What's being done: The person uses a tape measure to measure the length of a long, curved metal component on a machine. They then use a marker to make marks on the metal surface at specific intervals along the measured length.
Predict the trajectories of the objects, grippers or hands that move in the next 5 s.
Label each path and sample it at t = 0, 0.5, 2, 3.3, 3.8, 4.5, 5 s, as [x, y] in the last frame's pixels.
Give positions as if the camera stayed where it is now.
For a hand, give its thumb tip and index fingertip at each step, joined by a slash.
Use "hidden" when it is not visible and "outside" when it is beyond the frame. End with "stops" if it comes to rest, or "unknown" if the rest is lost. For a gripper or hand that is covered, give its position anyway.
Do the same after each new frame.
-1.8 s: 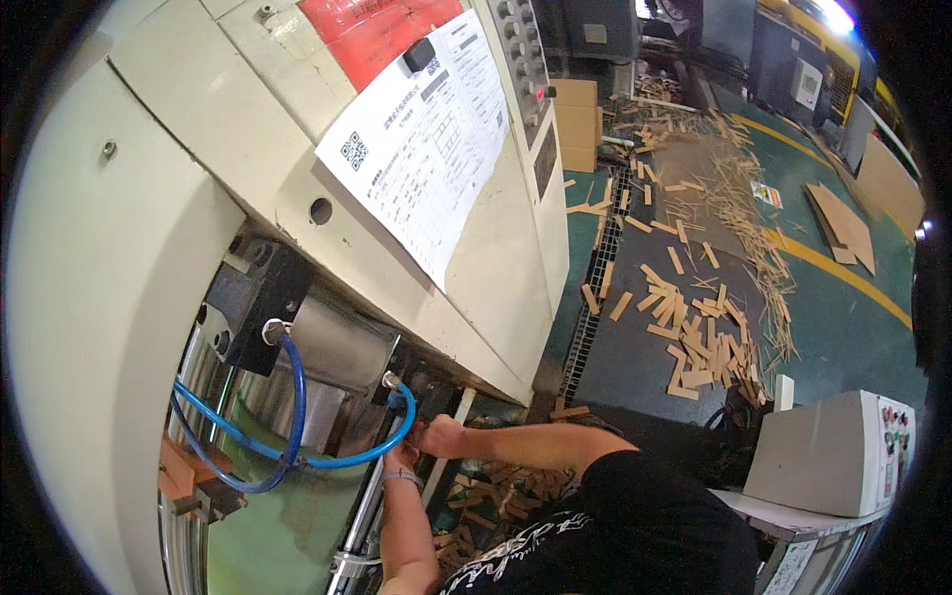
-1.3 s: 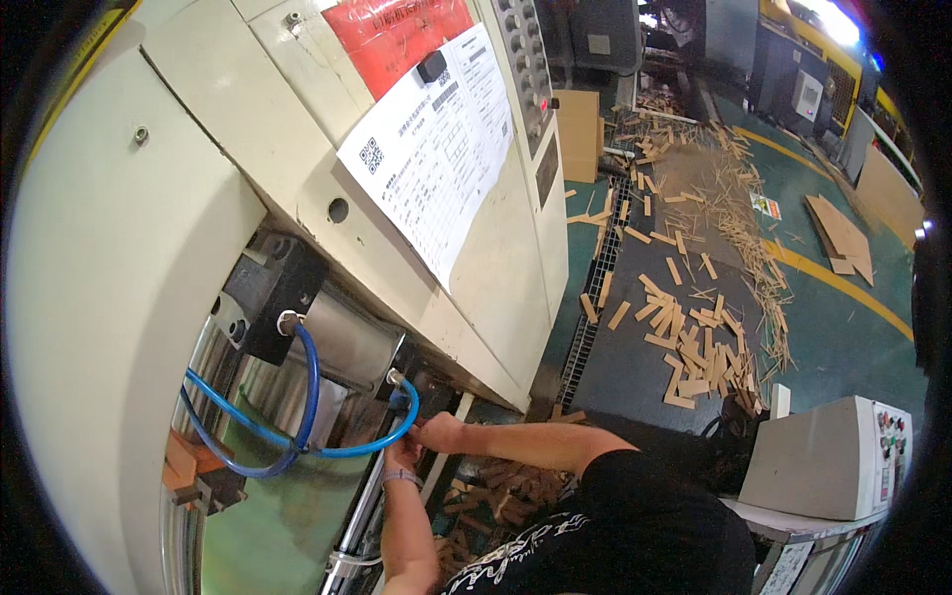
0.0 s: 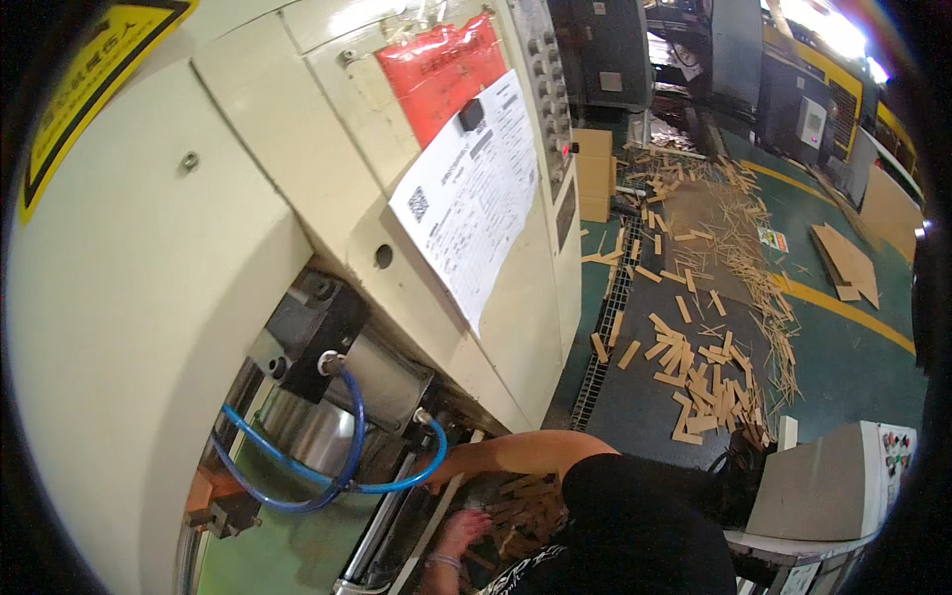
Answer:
left hand: [468, 509]/[480, 512] [554, 513]/[560, 501] [542, 515]/[545, 504] outside outside outside outside
right hand: [426, 491]/[427, 486] [427, 464]/[435, 469] [504, 497]/[498, 495] outside outside outside outside

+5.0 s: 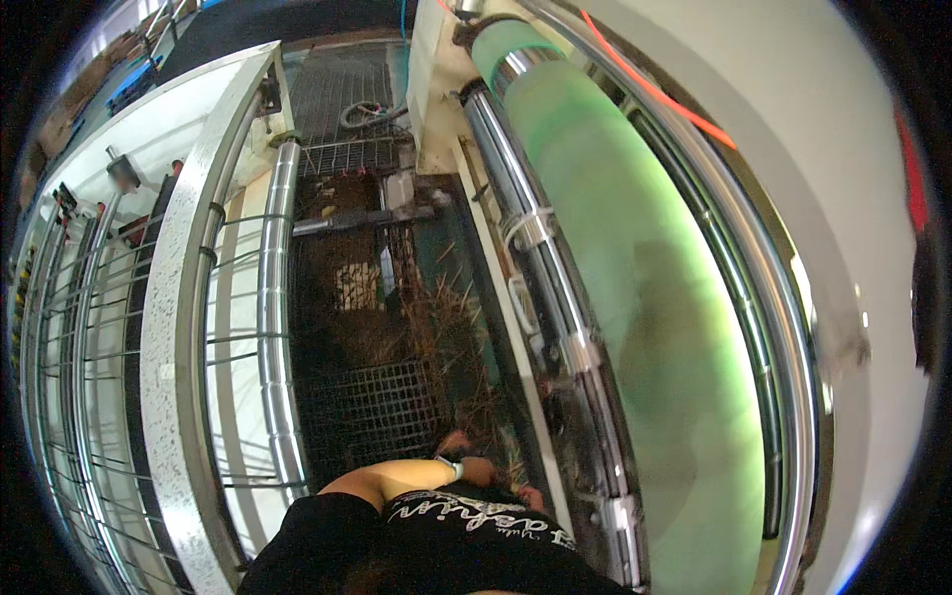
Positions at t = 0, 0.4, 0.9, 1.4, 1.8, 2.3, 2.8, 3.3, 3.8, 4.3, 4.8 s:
tape measure with green case: hidden hidden [514, 375] [476, 297] [496, 295] [469, 304] [484, 308] [454, 313] [456, 333] [477, 325] [514, 308]
metal T-handle hex wrench: hidden hidden hidden [500, 315] [531, 361] [455, 378] [469, 410] [546, 481] [549, 482] [516, 465] [423, 304]
left hand: [483, 484]/[488, 480] [503, 448]/[511, 447] [507, 372]/[504, 392] [472, 306]/[478, 304] [465, 258]/[461, 250] [457, 224]/[455, 218] [459, 251]/[453, 249] [437, 261]/[429, 257] [444, 271]/[438, 267] [452, 251]/[449, 249] [486, 230]/[484, 229]
right hand: [525, 478]/[529, 474] [562, 420]/[566, 420] [506, 379]/[520, 380] [480, 301]/[481, 296] [531, 339]/[527, 342] [484, 387]/[481, 385] [477, 406]/[473, 408] [565, 459]/[564, 460] [566, 458]/[567, 462] [525, 465]/[524, 464] [439, 336]/[434, 327]

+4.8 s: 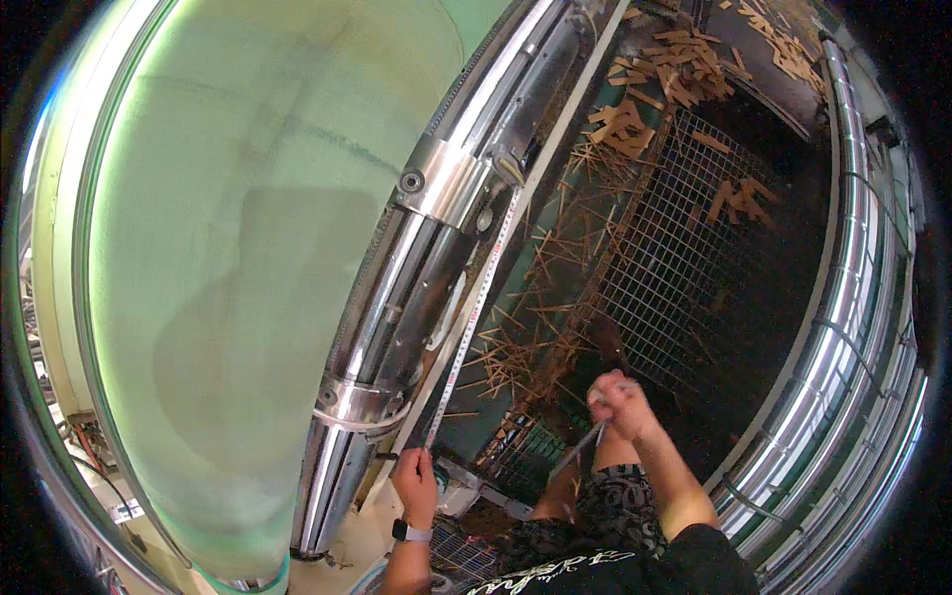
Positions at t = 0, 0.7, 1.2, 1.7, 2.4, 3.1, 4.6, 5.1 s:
tape measure with green case: [469, 330] [468, 321] [464, 321] [461, 325] [418, 361] [404, 395] [399, 411] [404, 397]
metal T-handle hex wrench: [588, 437] [579, 505] [577, 512] [595, 509] [545, 362] [416, 406] [369, 399] [405, 393]
left hand: [425, 454]/[426, 456] [417, 451]/[416, 453] [413, 444]/[413, 447] [403, 444]/[401, 444] [390, 433]/[387, 429] [389, 429]/[387, 428] [386, 437]/[385, 438] [390, 435]/[388, 437]
right hand: [601, 382]/[595, 397] [551, 467]/[550, 493] [546, 471]/[542, 497] [560, 485]/[563, 502] [474, 382]/[486, 389] [341, 385]/[348, 390] [370, 412]/[359, 417] [373, 436]/[372, 428]

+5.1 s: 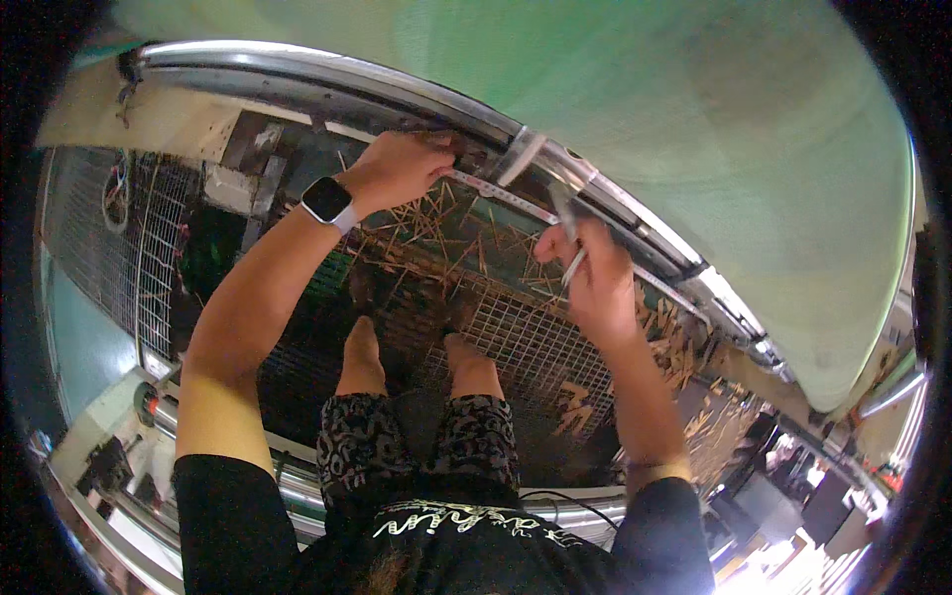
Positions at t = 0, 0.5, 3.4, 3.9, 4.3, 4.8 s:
tape measure with green case: [521, 204] [507, 194] [550, 214] [555, 219] [541, 215] [547, 214]
metal T-handle hex wrench: [568, 238] [512, 206] [534, 206] [510, 215] [626, 204] [568, 252]
right hand: [558, 230]/[563, 225] [586, 161]/[565, 164] [807, 487]/[810, 455] [523, 227]/[492, 223] [634, 235]/[632, 246] [565, 266]/[547, 273]

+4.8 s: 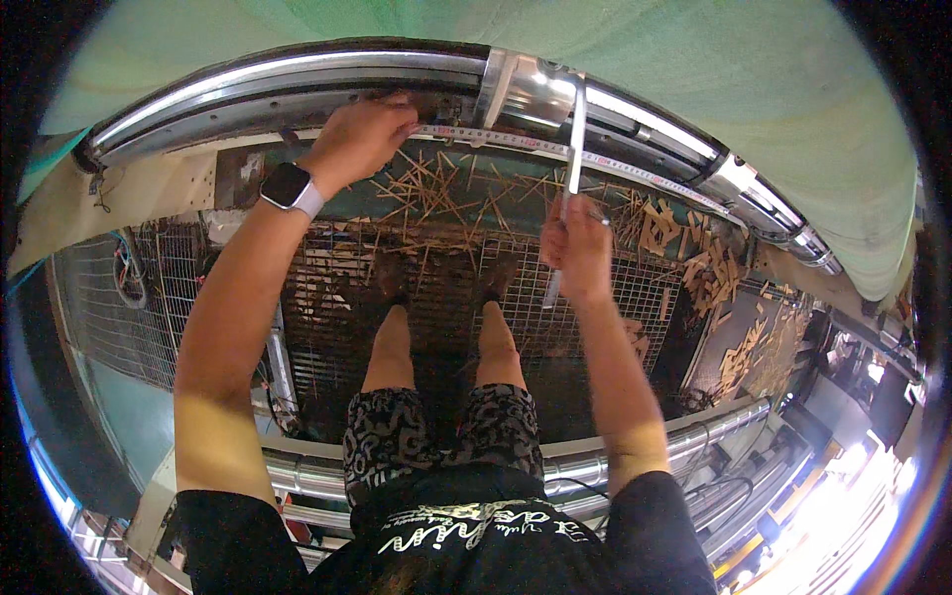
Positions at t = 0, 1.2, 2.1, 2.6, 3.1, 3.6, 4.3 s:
tape measure with green case: [538, 146] [555, 149] [540, 145] [545, 147] [549, 147] [557, 150] [564, 150]
metal T-handle hex wrench: [573, 178] [469, 134] [576, 175] [645, 127] [581, 177] [529, 166] [454, 126]
right hand: [573, 193]/[556, 206] [470, 132]/[441, 147] [576, 181]/[564, 195] [662, 154]/[666, 147] [579, 188]/[563, 196] [525, 170]/[506, 183] [476, 117]/[448, 123]

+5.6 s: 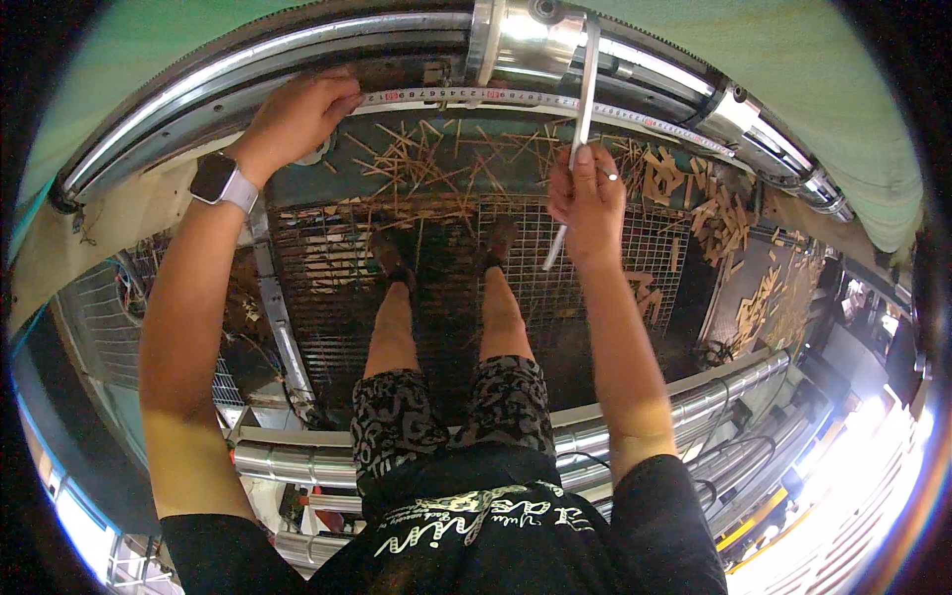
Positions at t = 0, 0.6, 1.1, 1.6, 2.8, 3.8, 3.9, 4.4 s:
tape measure with green case: [524, 97] [525, 99] [519, 98] [507, 92] [504, 87] [502, 86] [509, 90] [527, 124]
metal T-handle hex wrench: [580, 137] [453, 108] [448, 105] [621, 120] [712, 94] [713, 88] [714, 91] [558, 160]
left hand: [355, 102]/[351, 94] [355, 105]/[354, 96] [351, 101]/[350, 93] [346, 97]/[342, 92] [336, 97]/[336, 86] [333, 98]/[336, 84] [340, 98]/[340, 86] [334, 144]/[334, 136]
right hand: [581, 145]/[563, 158] [462, 98]/[436, 112] [457, 97]/[433, 112] [623, 129]/[610, 138] [695, 93]/[688, 83] [686, 75]/[690, 86] [685, 80]/[689, 82] [602, 183]/[609, 174]

